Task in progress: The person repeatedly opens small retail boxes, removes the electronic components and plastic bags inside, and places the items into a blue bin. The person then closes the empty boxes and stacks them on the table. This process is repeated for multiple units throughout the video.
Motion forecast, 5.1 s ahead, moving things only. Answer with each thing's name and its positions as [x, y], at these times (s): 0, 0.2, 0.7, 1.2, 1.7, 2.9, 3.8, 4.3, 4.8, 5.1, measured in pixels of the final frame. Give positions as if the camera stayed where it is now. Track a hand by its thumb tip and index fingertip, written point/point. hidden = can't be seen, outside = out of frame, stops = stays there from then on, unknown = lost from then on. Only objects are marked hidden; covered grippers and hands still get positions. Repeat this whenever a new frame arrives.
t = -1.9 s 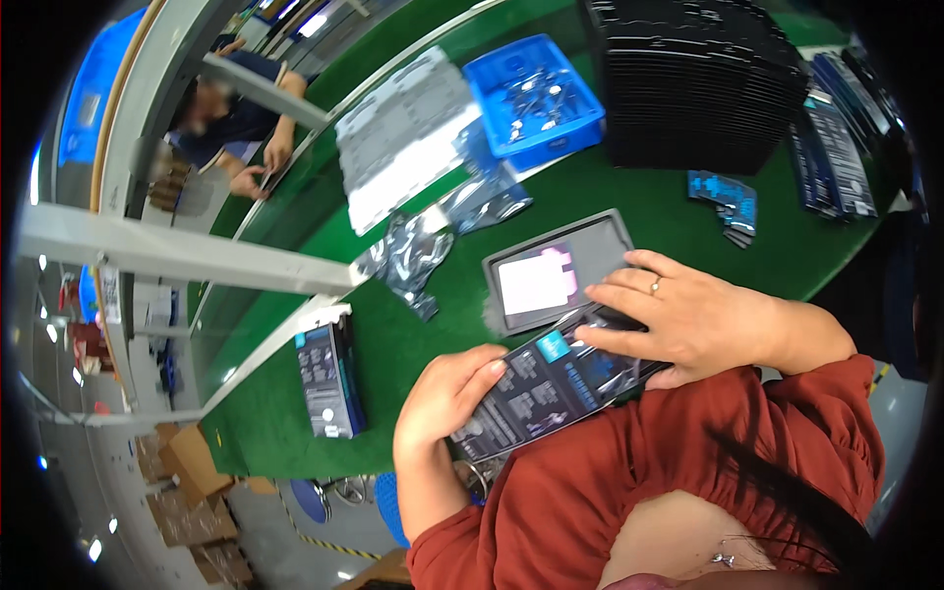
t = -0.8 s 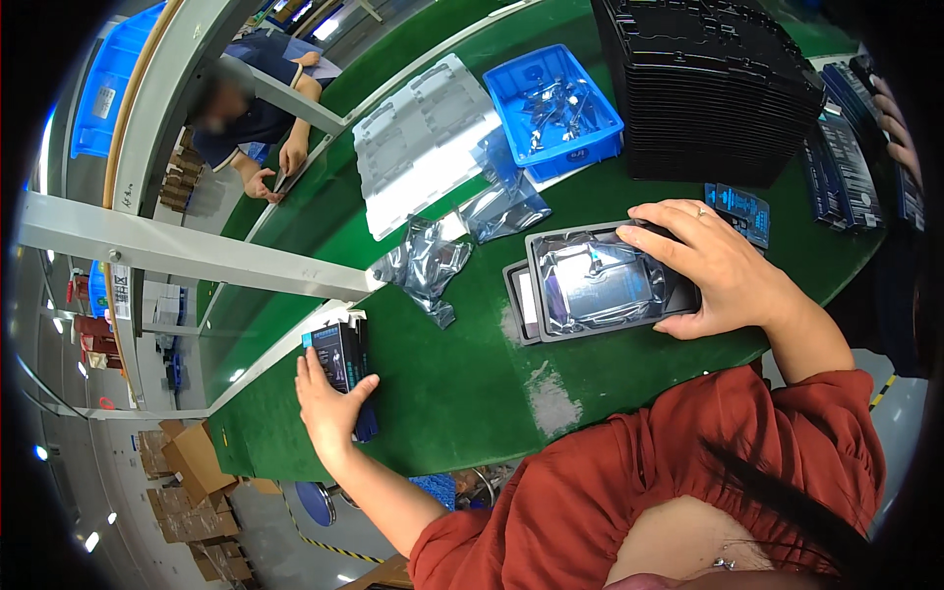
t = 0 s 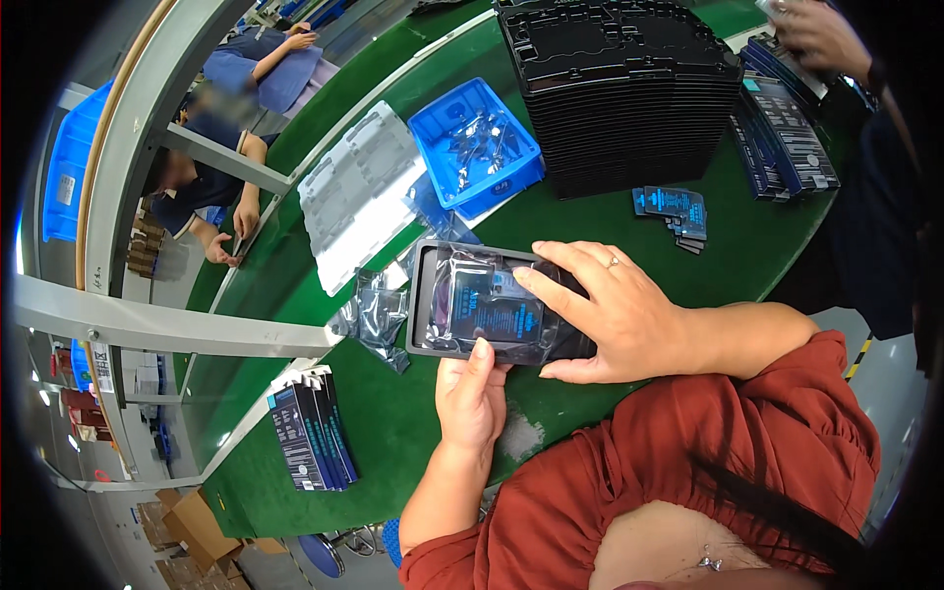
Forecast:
black plastic insert tray: [499, 304] [505, 313] [482, 318] [476, 318] [506, 324] [522, 310] stops
anti-static bag with drive: [491, 305] [510, 307] [568, 260] [576, 241] [584, 225] [578, 236] [549, 403] [546, 434] [476, 390] [503, 386]
small blue card: [494, 317] [508, 317] [562, 268] [569, 248] [576, 229] [568, 240] [550, 391] [554, 425] [462, 374] [496, 376]
left hand: [480, 338]/[487, 302] [484, 345]/[483, 303] [434, 337]/[439, 305] [431, 332]/[437, 309] [474, 375]/[442, 360] [567, 352]/[526, 269] [538, 351]/[533, 355] [544, 372]/[547, 380] [434, 322]/[447, 330] [471, 331]/[481, 337]
right hand: [554, 362]/[527, 275] [554, 331]/[546, 272] [593, 236]/[601, 231] [606, 213]/[605, 202] [620, 198]/[617, 191] [612, 212]/[608, 200] [549, 356]/[560, 340] [579, 393]/[594, 380] [573, 473]/[589, 443] [527, 364]/[520, 354]

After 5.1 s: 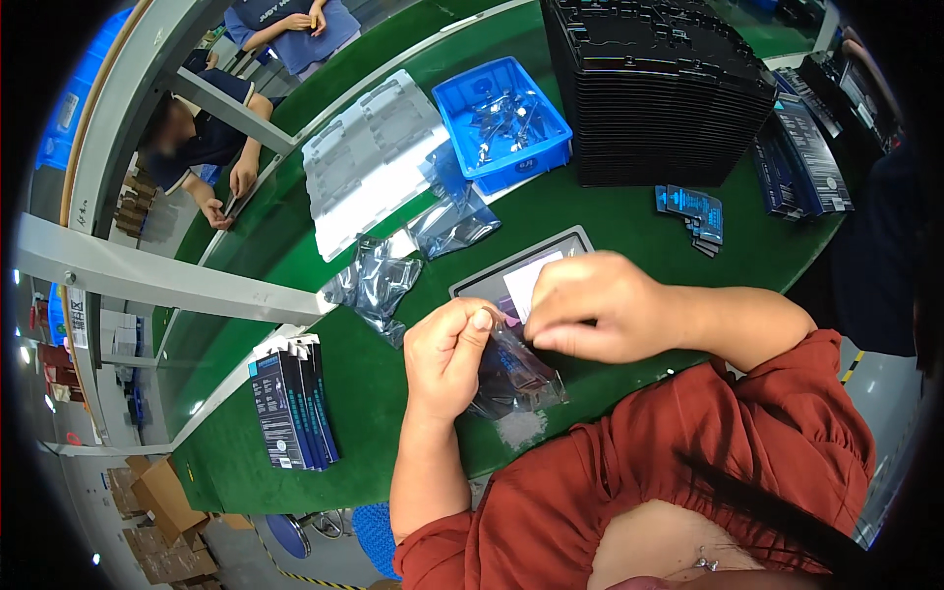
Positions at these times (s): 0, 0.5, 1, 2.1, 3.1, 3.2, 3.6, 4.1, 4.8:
anti-static bag with drive: [512, 369] [526, 364] [541, 357] [391, 314] [409, 330] stops
small blue card: [504, 358] [517, 355] [536, 330] [683, 196] stops
dark printed retail box: hidden hidden hidden hidden hidden hidden [793, 146] [745, 146] [468, 326]
stack of retail boxes: hidden hidden hidden hidden hidden hidden [774, 166] [774, 166] [796, 146]
left hand: [485, 307]/[493, 315] [493, 309]/[504, 312] [514, 314]/[516, 312] [346, 292]/[346, 278] [522, 343]/[527, 317] [525, 345]/[530, 318] [527, 348]/[534, 323] [566, 353]/[564, 315] [472, 333]/[452, 283]
right hand: [545, 345]/[539, 335] [549, 353]/[543, 343] [549, 339]/[561, 334] [694, 213]/[693, 202] [788, 194]/[800, 173] [775, 217]/[784, 203] [805, 191]/[841, 174] [779, 240]/[823, 180] [797, 196]/[824, 158]

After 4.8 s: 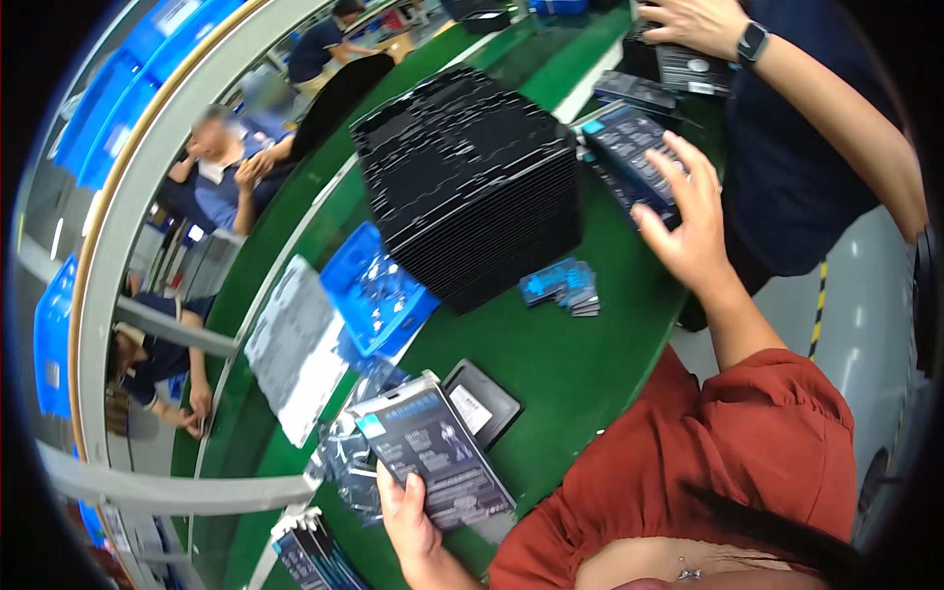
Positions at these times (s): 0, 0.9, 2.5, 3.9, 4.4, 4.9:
dark printed retail box: [434, 457] [478, 490] [478, 490] [468, 478] [486, 503] [499, 533]
stack of retail boxes: [631, 155] [627, 163] [253, 296] stops
left hand: [417, 475]/[391, 440] [630, 256]/[600, 237] [238, 294]/[246, 292] [446, 453]/[426, 430] [455, 490]/[449, 456] [488, 506]/[490, 484]
right hand: [645, 209]/[652, 157] [678, 153]/[663, 152] [549, 352]/[533, 340] [501, 459]/[486, 455] [510, 479]/[487, 487] [553, 512]/[525, 515]

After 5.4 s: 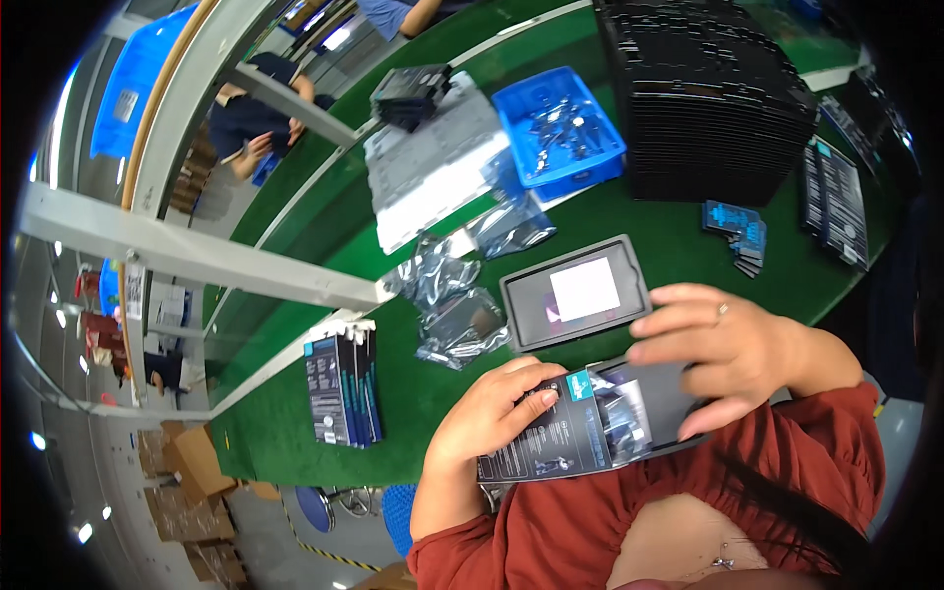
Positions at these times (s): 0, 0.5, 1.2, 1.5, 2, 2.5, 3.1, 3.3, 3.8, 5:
dark printed retail box: [543, 432] [469, 429] [327, 392] [327, 392] [327, 392] [327, 392] [327, 392] [327, 392] [327, 392] hidden
black plastic insert tray: [649, 406] [588, 369] [583, 298] [563, 299] [561, 265] [539, 344] [574, 283] [568, 290] [586, 283] [586, 283]
anti-static bag with drive: [624, 416] [582, 373] [580, 299] [561, 300] [553, 267] [535, 353] [544, 307] [539, 300] [554, 302] [520, 335]
left hand: [555, 395]/[561, 373] [463, 399]/[463, 371] [300, 347]/[268, 334] [536, 316]/[497, 255] [507, 293]/[454, 248] [511, 295]/[513, 257] [524, 318]/[490, 264] [552, 338]/[507, 263] [564, 340]/[518, 267] [448, 319]/[462, 304]
right hand: [683, 431]/[712, 378] [665, 379]/[603, 316] [641, 331]/[600, 250] [617, 328]/[573, 252] [600, 312]/[581, 223] [598, 322]/[591, 230] [612, 257]/[605, 196] [600, 273]/[595, 214] [622, 268]/[612, 235] [558, 340]/[548, 335]

